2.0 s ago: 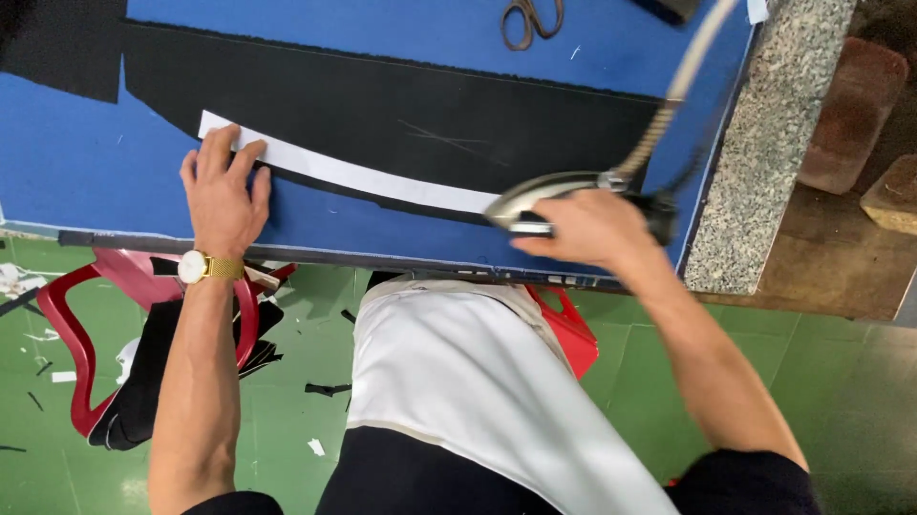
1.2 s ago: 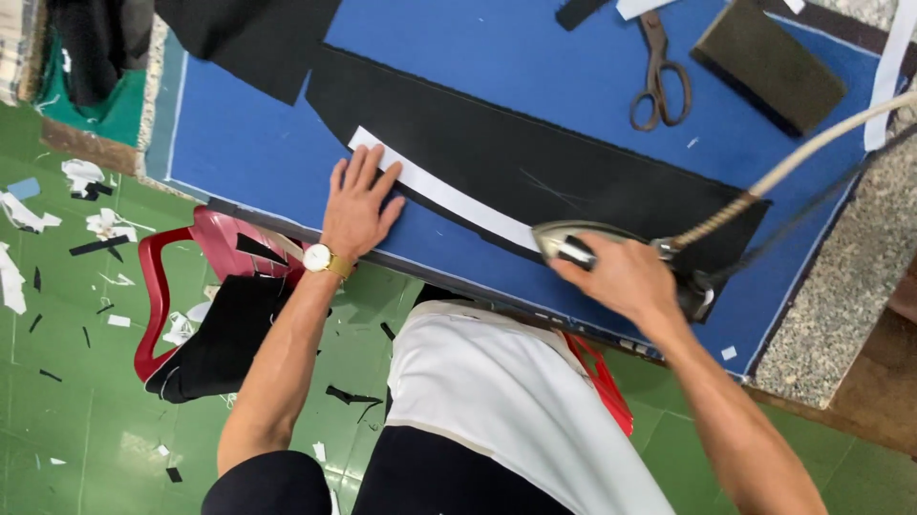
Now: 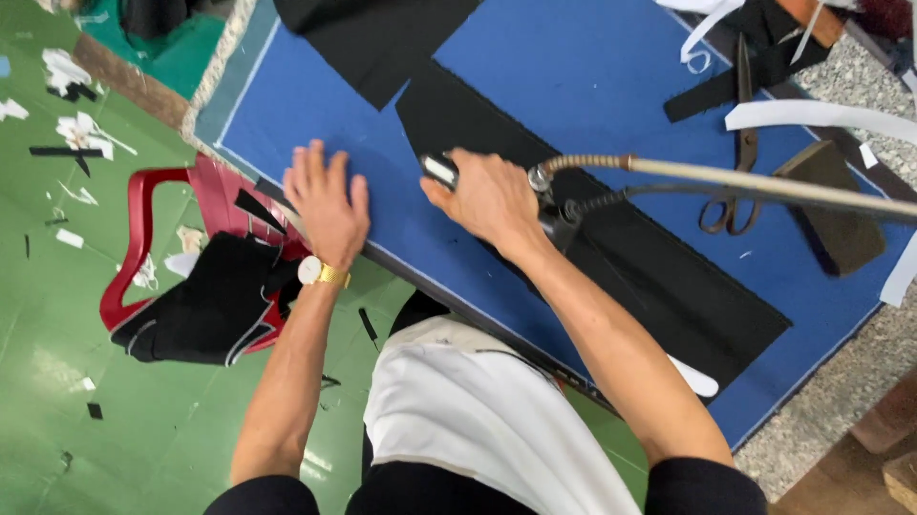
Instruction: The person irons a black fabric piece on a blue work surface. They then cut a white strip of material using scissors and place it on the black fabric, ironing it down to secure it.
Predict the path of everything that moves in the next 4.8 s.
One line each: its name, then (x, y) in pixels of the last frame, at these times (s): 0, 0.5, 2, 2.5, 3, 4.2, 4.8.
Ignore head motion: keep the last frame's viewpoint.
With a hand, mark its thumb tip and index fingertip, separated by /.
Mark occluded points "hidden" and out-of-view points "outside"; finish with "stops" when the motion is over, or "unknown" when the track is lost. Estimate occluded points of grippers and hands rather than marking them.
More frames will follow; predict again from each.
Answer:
steam iron: (502, 200) (490, 193) (473, 202) (521, 238) (671, 365) (752, 412) (575, 276)
gray rectangular block: (831, 210) (831, 210) (831, 210) (831, 210) (831, 210) (702, 212) (596, 112)
left hand: (361, 175)/(344, 153) (341, 177)/(327, 158) unknown
right hand: (425, 183)/(455, 176) (413, 171)/(439, 154) (416, 175)/(453, 162) (456, 215)/(477, 207) (615, 360)/(626, 356) (702, 402)/(707, 395) (497, 269)/(521, 258)

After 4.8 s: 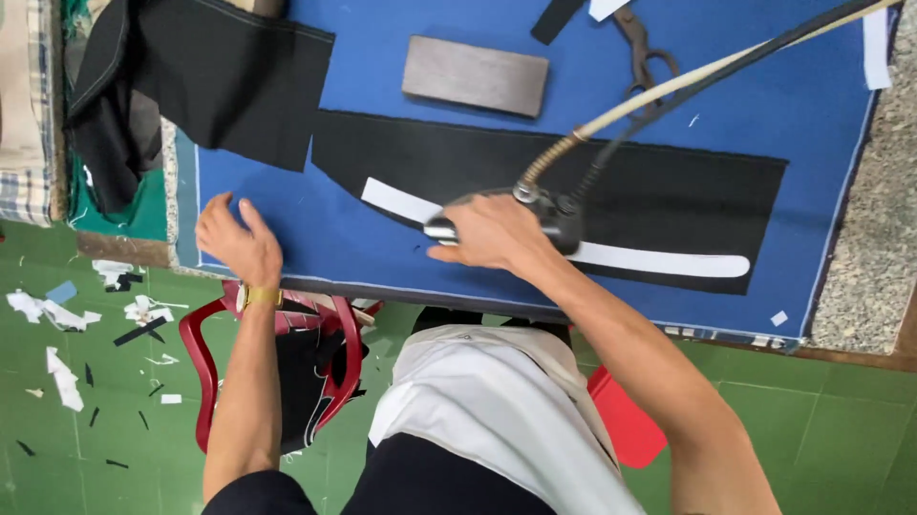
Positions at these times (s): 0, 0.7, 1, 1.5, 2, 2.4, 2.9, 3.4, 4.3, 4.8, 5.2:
steam iron: (509, 226) (482, 231) (641, 284) (776, 289) (691, 281) (504, 257) (384, 191) (415, 211) (546, 278) (421, 216) (395, 186)
left hand: (251, 198)/(237, 190) (269, 223)/(237, 210) (268, 224)/(238, 210) (268, 225)/(241, 214) (268, 225)/(240, 214) (269, 226)/(239, 215) (261, 228)/(235, 216) (270, 228)/(245, 217) (268, 315)/(264, 328) (285, 214)/(268, 208) (285, 211)/(270, 208)
right hand: (432, 254)/(457, 235) (415, 249)/(445, 240) (571, 288)/(580, 278) (743, 279)/(774, 281) (646, 287)/(667, 265) (431, 267)/(457, 253) (298, 188)/(337, 160) (339, 200)/(375, 196) (476, 273)/(501, 266) (345, 221)/(373, 200) (317, 186)/(340, 171)

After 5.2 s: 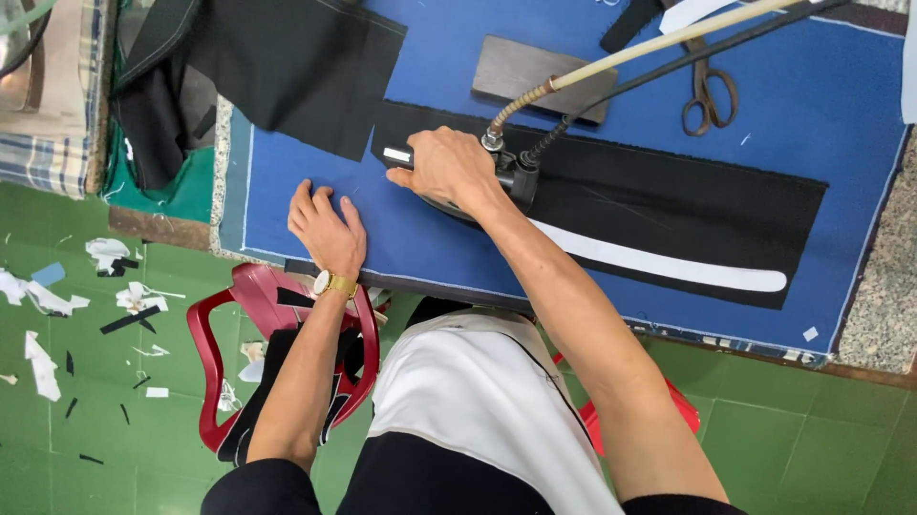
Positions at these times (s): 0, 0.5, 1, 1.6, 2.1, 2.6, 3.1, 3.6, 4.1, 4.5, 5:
steam iron: (473, 179) (487, 197) (571, 251) (796, 295) (805, 294) (587, 223) (488, 143) (632, 216) (844, 243) (775, 237) (535, 203)
right hand: (399, 174)/(417, 161) (419, 195)/(434, 182) (508, 257)/(525, 251) (747, 285)/(757, 278) (753, 291)/(772, 289) (513, 224)/(531, 209) (415, 132)/(443, 127) (576, 182)/(593, 185) (840, 180)/(845, 214) (721, 226)/(747, 233) (458, 205)/(486, 194)

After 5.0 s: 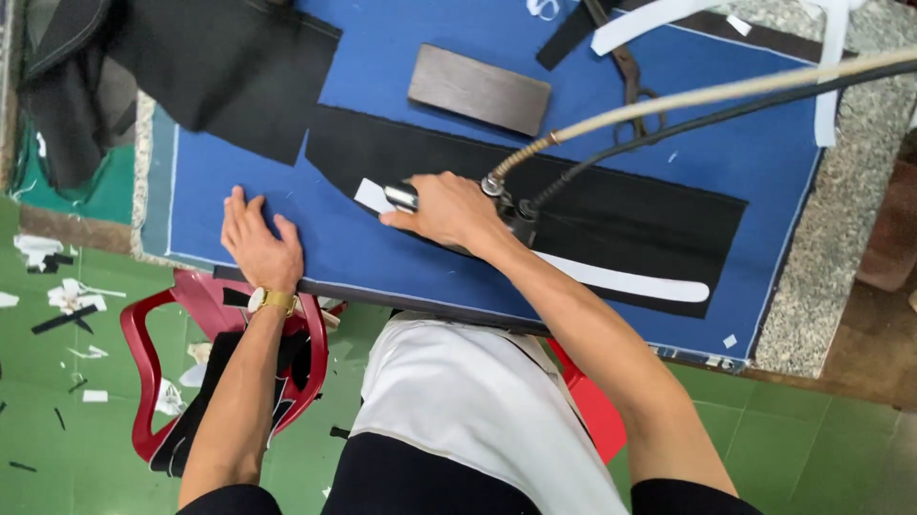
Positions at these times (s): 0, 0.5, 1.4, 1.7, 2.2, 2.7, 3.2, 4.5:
steam iron: (466, 217) (435, 202) (731, 302) (750, 299) (757, 295) (736, 279) (733, 278) (788, 200)
white strip with pointed end: (695, 4) (695, 4) (695, 4) (695, 4) (823, 6) (599, 158) (553, 176) (581, 233)
left hand: (279, 217)/(262, 199) (281, 216)/(266, 198) (402, 171)/(404, 161) (598, 79)/(585, 58) (609, 63)/(603, 69) (389, 209)/(399, 212) (521, 209)/(525, 178) (609, 285)/(612, 246)
right hand: (386, 218)/(419, 206) (354, 219)/(383, 202) (693, 285)/(701, 288) (707, 284)/(715, 289) (716, 266)/(722, 275) (713, 245)/(724, 257) (711, 243)/(725, 256) (772, 158)/(790, 170)

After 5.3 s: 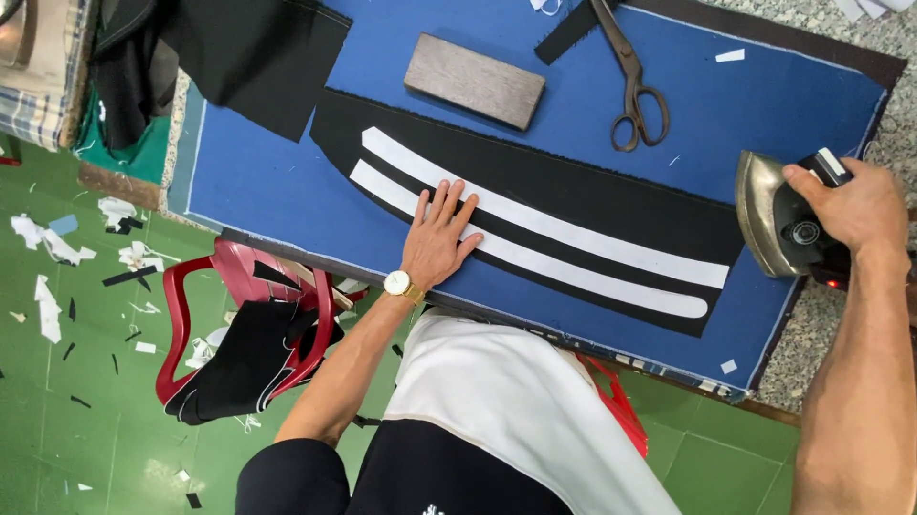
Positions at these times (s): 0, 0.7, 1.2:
left hand: (483, 235)/(478, 195) (535, 258)/(536, 216) (540, 262)/(538, 220)

